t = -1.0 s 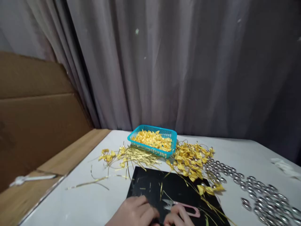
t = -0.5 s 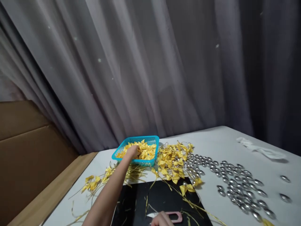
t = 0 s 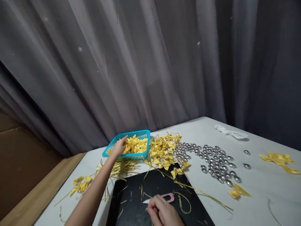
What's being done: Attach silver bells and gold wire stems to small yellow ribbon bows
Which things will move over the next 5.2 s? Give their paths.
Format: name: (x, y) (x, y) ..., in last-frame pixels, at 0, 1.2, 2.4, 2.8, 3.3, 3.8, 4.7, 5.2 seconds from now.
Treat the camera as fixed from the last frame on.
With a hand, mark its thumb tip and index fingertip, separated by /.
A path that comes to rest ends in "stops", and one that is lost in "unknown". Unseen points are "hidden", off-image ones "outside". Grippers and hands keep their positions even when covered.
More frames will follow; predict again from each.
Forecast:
small yellow ribbon bow: hidden (149, 190) (150, 202) (152, 202) (152, 202) (153, 200) (149, 196) (149, 193)
left hand: (130, 140)/(129, 137) (144, 187)/(143, 188) (148, 197)/(152, 193) (146, 200)/(151, 198) (147, 198)/(148, 201) (147, 196)/(147, 199) (148, 196)/(146, 192) (144, 191)/(142, 186)
right hand: (152, 207)/(150, 215) (155, 194)/(155, 199) (155, 199)/(155, 201) (156, 196)/(155, 200) (156, 199)/(156, 200) (158, 194)/(157, 198) (155, 195)/(155, 199) (153, 189)/(154, 191)

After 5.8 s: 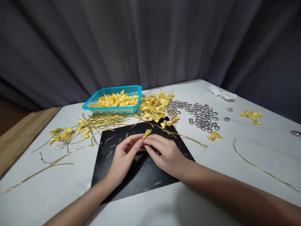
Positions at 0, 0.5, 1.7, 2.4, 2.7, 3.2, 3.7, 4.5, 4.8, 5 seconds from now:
small yellow ribbon bow: (146, 134) (143, 137) (140, 135) (142, 137) (142, 137) (144, 139) stops
left hand: (144, 140)/(146, 137) (142, 139)/(143, 137) (139, 137)/(138, 134) (142, 138)/(140, 138) (144, 139)/(143, 139) (143, 141)/(142, 143) stops
right hand: (148, 145)/(140, 147) (145, 137)/(148, 137) (150, 135)/(144, 131) (151, 139)/(147, 140) (149, 139)/(147, 140) (152, 140)/(147, 142) (151, 142)/(146, 143) stops

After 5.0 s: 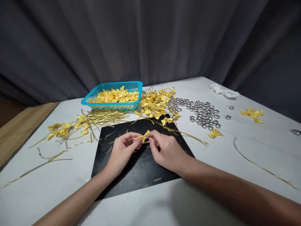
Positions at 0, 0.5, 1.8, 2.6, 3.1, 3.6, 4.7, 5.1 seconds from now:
small yellow ribbon bow: (145, 136) (147, 136) (144, 133) (149, 139) (151, 155) (144, 158) stops
gold wire stem: hidden hidden (137, 138) (156, 129) (151, 142) (145, 137) (141, 146) (140, 146)
left hand: (144, 138)/(144, 138) (146, 141)/(146, 141) (141, 144)/(144, 145) (146, 148)/(148, 150) (145, 146)/(143, 134) (146, 137)/(148, 143) (145, 137)/(147, 143) (144, 137)/(145, 144)
right hand: (152, 139)/(147, 140) (151, 141)/(148, 143) (147, 139)/(146, 139) (164, 111)/(165, 113) (148, 130)/(148, 133) (154, 123)/(153, 125) (150, 132)/(146, 127) (147, 132)/(145, 129)

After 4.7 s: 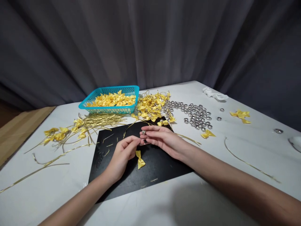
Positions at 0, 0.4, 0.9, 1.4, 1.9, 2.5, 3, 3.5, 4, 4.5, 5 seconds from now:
small yellow ribbon bow: (140, 159) (139, 160) (139, 160) (139, 158) (139, 156) (145, 143) (143, 138) (145, 141) (147, 143) (145, 141) (151, 147)
gold wire stem: (138, 148) (137, 147) (138, 144) (139, 142) (145, 131) (151, 131) (150, 131) (152, 131) (153, 132) (153, 132) (152, 134)
small silver bell: (143, 132) (142, 134) (142, 136) (140, 137) (143, 137) (146, 140) (143, 136) (145, 137) (147, 140) (147, 137) (150, 143)
left hand: (141, 138)/(143, 145) (141, 138)/(142, 146) (140, 139)/(140, 147) (142, 138)/(142, 145) (141, 140)/(145, 147) (147, 144)/(145, 142) (141, 138)/(141, 136) (141, 139)/(142, 139) (144, 141)/(143, 142) (140, 139)/(143, 139) (149, 147)/(144, 150)
right hand: (146, 134)/(142, 129) (143, 134)/(141, 131) (142, 133)/(140, 135) (140, 135)/(138, 134) (148, 124)/(151, 126) (156, 115)/(153, 112) (157, 116)/(151, 113) (160, 113)/(154, 109) (159, 112)/(155, 110) (159, 112)/(155, 111) (156, 115)/(151, 116)

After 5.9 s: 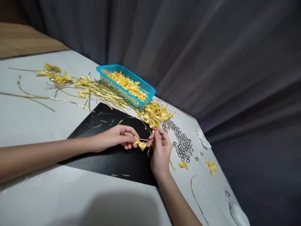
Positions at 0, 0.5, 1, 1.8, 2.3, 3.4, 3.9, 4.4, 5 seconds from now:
small yellow ribbon bow: (141, 144) (137, 145) (134, 146) (135, 144) (131, 148) (136, 142) (138, 141) (137, 143) (137, 140)
gold wire stem: (147, 140) hidden hidden (146, 143) (141, 146) (144, 144) (145, 141) stops
left hand: (139, 140)/(140, 141) (136, 145)/(139, 143) (137, 141)/(139, 138) (132, 145)/(140, 143) (134, 144)/(134, 146) (136, 147)/(137, 141) (136, 145)/(138, 144) (134, 147)/(133, 144) (135, 141)/(135, 140)
right hand: (155, 131)/(153, 130) (145, 134)/(143, 133) (146, 139)/(142, 137) (162, 136)/(158, 133) (160, 136)/(157, 134) (153, 143)/(154, 131) (156, 136)/(152, 130) (153, 137)/(149, 135) (146, 140)/(144, 141)

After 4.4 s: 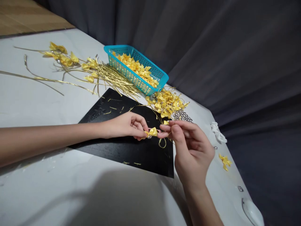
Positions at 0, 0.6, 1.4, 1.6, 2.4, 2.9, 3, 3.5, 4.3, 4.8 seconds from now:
small yellow ribbon bow: (151, 132) (151, 129) (149, 129) (149, 130) (149, 131) (150, 130) (150, 129) (151, 127) (152, 128) (150, 126)
left hand: (149, 137)/(147, 134) (148, 130)/(149, 129) (145, 132)/(144, 132) (145, 132)/(144, 132) (146, 133)/(143, 132) (147, 135)/(144, 133) (146, 135)/(144, 134) (146, 132)/(143, 132) (147, 132)/(148, 132) (148, 125)/(147, 127)
right hand: (174, 126)/(171, 124) (163, 129)/(161, 130) (158, 133)/(152, 135) (158, 133)/(153, 134) (157, 136)/(150, 136) (154, 137)/(148, 139) (154, 137)/(146, 139) (151, 134)/(148, 133) (152, 133)/(149, 134) (155, 133)/(152, 135)

